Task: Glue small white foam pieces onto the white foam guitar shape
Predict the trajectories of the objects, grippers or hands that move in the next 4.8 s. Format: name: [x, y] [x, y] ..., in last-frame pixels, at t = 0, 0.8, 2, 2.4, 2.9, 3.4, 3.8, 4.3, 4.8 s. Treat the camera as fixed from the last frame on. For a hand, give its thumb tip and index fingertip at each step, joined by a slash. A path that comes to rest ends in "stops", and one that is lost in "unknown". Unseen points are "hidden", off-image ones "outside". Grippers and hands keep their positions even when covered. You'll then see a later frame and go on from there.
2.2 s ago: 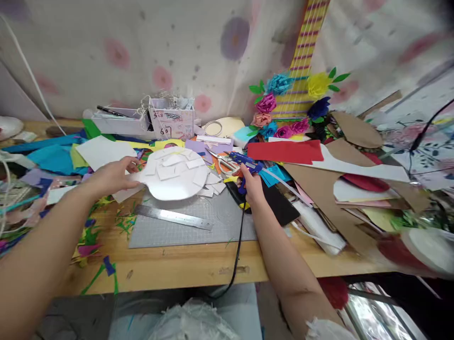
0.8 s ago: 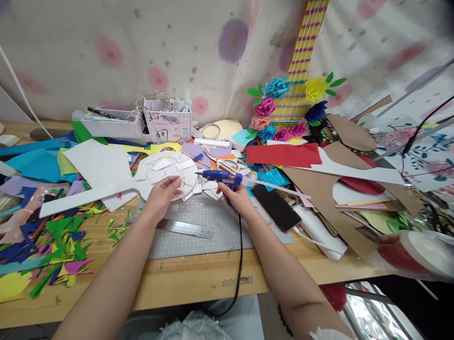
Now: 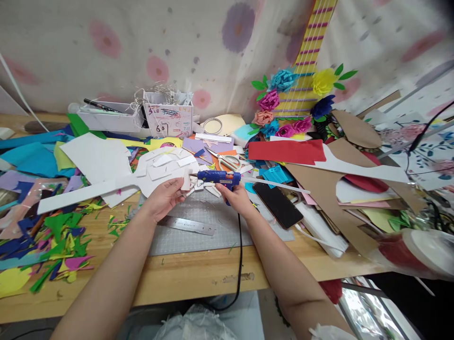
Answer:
blue hot glue gun: [223, 178] [232, 174] [231, 175] [231, 173] [232, 174] [232, 173] [233, 173] [232, 173] [237, 170]
left hand: [186, 179]/[188, 182] [179, 186]/[177, 183] [183, 188]/[183, 186] [183, 190]/[182, 188] [178, 185]/[179, 182] [181, 192]/[179, 184] [180, 192]/[179, 187] [178, 187]/[177, 185] [181, 184]/[180, 176]
right hand: [214, 184]/[221, 193] [221, 177]/[221, 186] [221, 177]/[221, 186] [220, 177]/[221, 186] [222, 176]/[222, 186] [222, 176]/[222, 185] [222, 176]/[222, 186] [223, 176]/[222, 186] [227, 173]/[225, 183]

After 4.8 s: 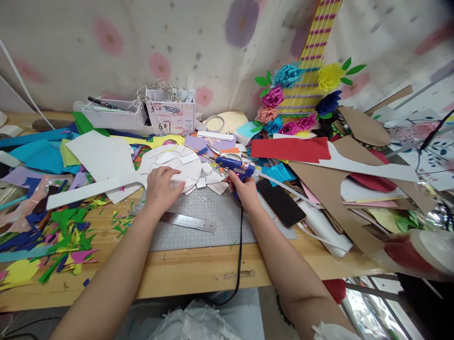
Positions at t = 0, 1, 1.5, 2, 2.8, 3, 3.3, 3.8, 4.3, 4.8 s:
blue hot glue gun: [239, 167] [233, 171] [228, 173] [230, 171] [234, 171] [235, 171] [235, 170] [239, 169] [244, 165] [219, 167]
small white foam piece: hidden [192, 165] [193, 169] [194, 169] [167, 189] stops
left hand: [183, 181]/[182, 173] [190, 166]/[191, 168] [190, 171]/[195, 171] [192, 171]/[194, 171] [165, 194]/[168, 186] [166, 194]/[169, 187] [166, 195]/[169, 187] [163, 188]/[162, 176] [212, 185]/[214, 178] [258, 180]/[261, 175]
right hand: [229, 170]/[226, 180] [225, 175]/[225, 187] [220, 179]/[228, 192] [222, 177]/[228, 186] [225, 175]/[226, 186] [224, 175]/[225, 186] [225, 175]/[226, 186] [229, 172]/[228, 183] [235, 166]/[232, 176] unknown

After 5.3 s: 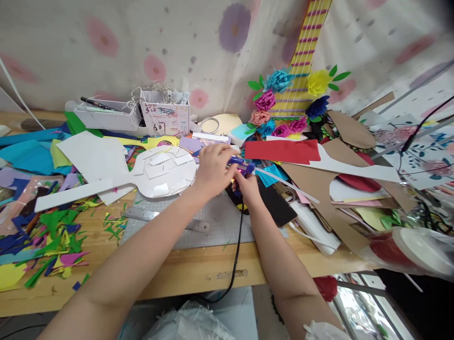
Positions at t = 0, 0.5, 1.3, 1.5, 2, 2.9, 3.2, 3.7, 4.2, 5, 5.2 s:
blue hot glue gun: [243, 167] [243, 165] [236, 167] [236, 166] [246, 163] [244, 164] [243, 164] [226, 173] [228, 171] stops
small white foam piece: hidden hidden [197, 178] [194, 175] hidden hidden [201, 168] [190, 169] [191, 174] [146, 186] [147, 188]
left hand: [234, 164]/[238, 154] [208, 179]/[214, 177] [189, 174]/[194, 172] [198, 179]/[198, 170] [209, 179]/[209, 175] [212, 184]/[210, 178] [204, 158]/[202, 159] [191, 162]/[193, 167] [194, 165]/[196, 171] [150, 187]/[151, 182] [145, 191]/[149, 190]
right hand: [231, 166]/[232, 175] [235, 166]/[232, 174] [226, 169]/[224, 176] [226, 169]/[224, 176] [239, 162]/[234, 171] [238, 164]/[232, 172] [236, 165]/[231, 175] [219, 178]/[223, 191] [220, 176]/[228, 190] [222, 174]/[221, 181] [222, 175]/[221, 182]

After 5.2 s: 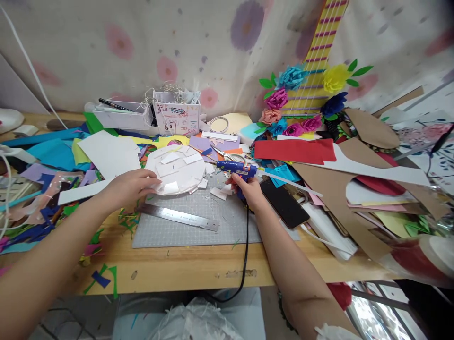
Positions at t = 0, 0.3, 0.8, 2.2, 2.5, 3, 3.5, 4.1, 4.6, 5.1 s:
blue hot glue gun: [240, 169] [242, 168] [243, 167] [244, 167] [243, 168] [244, 168] [250, 166] [251, 164] [235, 173] [237, 172]
small white foam piece: hidden hidden hidden hidden hidden hidden hidden [210, 169] [201, 169] [204, 178]
left hand: [156, 188]/[160, 187] [156, 189]/[162, 190] [155, 189]/[163, 179] [160, 189]/[164, 177] [161, 189]/[164, 177] [157, 184]/[162, 178] [215, 186]/[215, 176] [213, 176]/[210, 162] [201, 177]/[199, 167] [205, 181]/[206, 175]
right hand: [232, 173]/[230, 181] [233, 172]/[231, 179] [233, 172]/[232, 179] [234, 171]/[231, 179] [234, 171]/[232, 179] [235, 171]/[233, 179] [242, 166]/[238, 175] [243, 165]/[240, 175] [229, 179]/[234, 190] [230, 177]/[236, 191]

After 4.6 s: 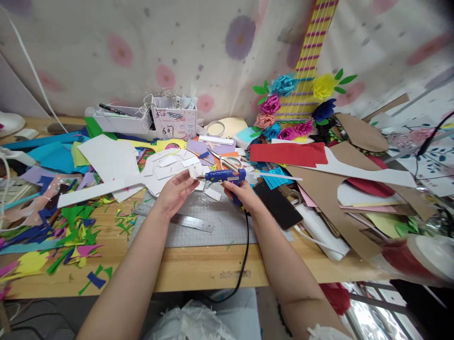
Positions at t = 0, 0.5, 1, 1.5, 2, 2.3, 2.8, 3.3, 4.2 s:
blue hot glue gun: [230, 176] [231, 175] [240, 168] [240, 167] [241, 168] [242, 167] [247, 166] [233, 172] [235, 172]
small white foam piece: [195, 171] [198, 179] [177, 168] [180, 170] [180, 167] stops
small white foam piece: [213, 194] [213, 194] [213, 194] [213, 194] [213, 194] [213, 194] [217, 188] [196, 170] [197, 176]
left hand: [196, 179]/[195, 169] [200, 183]/[202, 177] [184, 173]/[183, 160] [177, 178]/[187, 164] [178, 172]/[184, 161] [186, 172]/[190, 163] [209, 190]/[215, 187] [194, 170]/[197, 168] [195, 174]/[196, 176]
right hand: [223, 181]/[229, 192] [224, 179]/[231, 192] [231, 172]/[229, 182] [232, 171]/[229, 181] [232, 171]/[229, 181] [233, 170]/[230, 180] [240, 166]/[237, 175] [225, 177]/[227, 190] [226, 176]/[229, 187]

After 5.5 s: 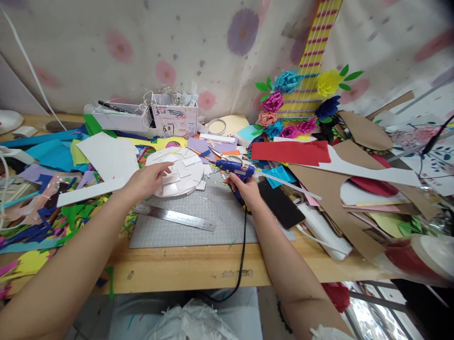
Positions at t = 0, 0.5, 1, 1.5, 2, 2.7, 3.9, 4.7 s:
blue hot glue gun: [239, 169] [241, 168] [241, 167] [246, 167] [252, 166] [255, 165] [225, 179] [231, 174]
white foam guitar shape: [165, 173] [165, 171] [164, 173] [164, 170] [187, 156] [199, 160] stops
small white foam piece: hidden hidden hidden hidden [188, 187] [190, 187] [190, 176] [193, 181]
left hand: [163, 173]/[172, 164] [157, 173]/[168, 164] [138, 184]/[139, 165] [135, 179]/[135, 164] [165, 170]/[163, 155] [184, 181]/[185, 178] [186, 180]/[189, 178] [190, 183]/[194, 181]
right hand: [229, 172]/[229, 181] [231, 170]/[229, 180] [232, 171]/[229, 180] [235, 168]/[233, 178] [243, 166]/[239, 174] [245, 165]/[241, 173] [218, 185]/[226, 196] [224, 179]/[224, 181]

